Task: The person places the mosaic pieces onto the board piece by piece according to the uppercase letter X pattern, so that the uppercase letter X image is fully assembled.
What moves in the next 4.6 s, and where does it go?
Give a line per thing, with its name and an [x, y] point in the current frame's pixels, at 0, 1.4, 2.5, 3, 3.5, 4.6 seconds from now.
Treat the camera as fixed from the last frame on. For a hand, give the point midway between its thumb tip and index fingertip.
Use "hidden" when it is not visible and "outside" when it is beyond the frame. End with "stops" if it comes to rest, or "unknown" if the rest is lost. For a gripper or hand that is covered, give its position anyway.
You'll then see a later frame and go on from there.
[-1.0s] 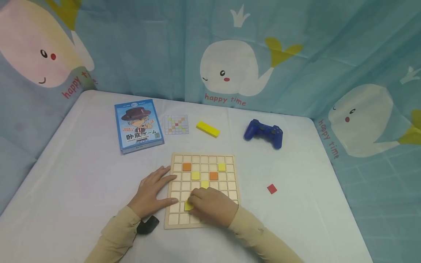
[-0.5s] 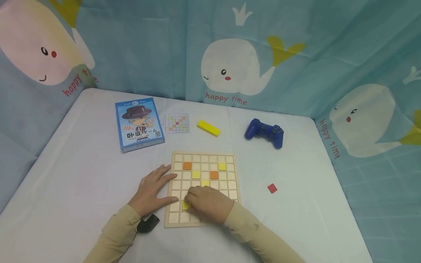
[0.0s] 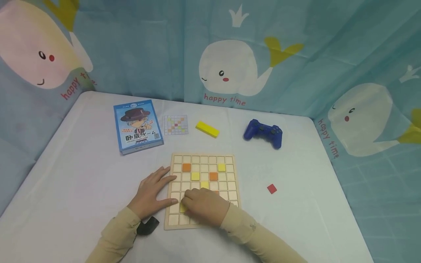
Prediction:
red square mosaic tile: [272, 189] [272, 189] [270, 187] [258, 185] [242, 190] [225, 206]
right hand: [180, 210] [264, 191] [267, 189] [255, 189] [238, 194] [222, 210]

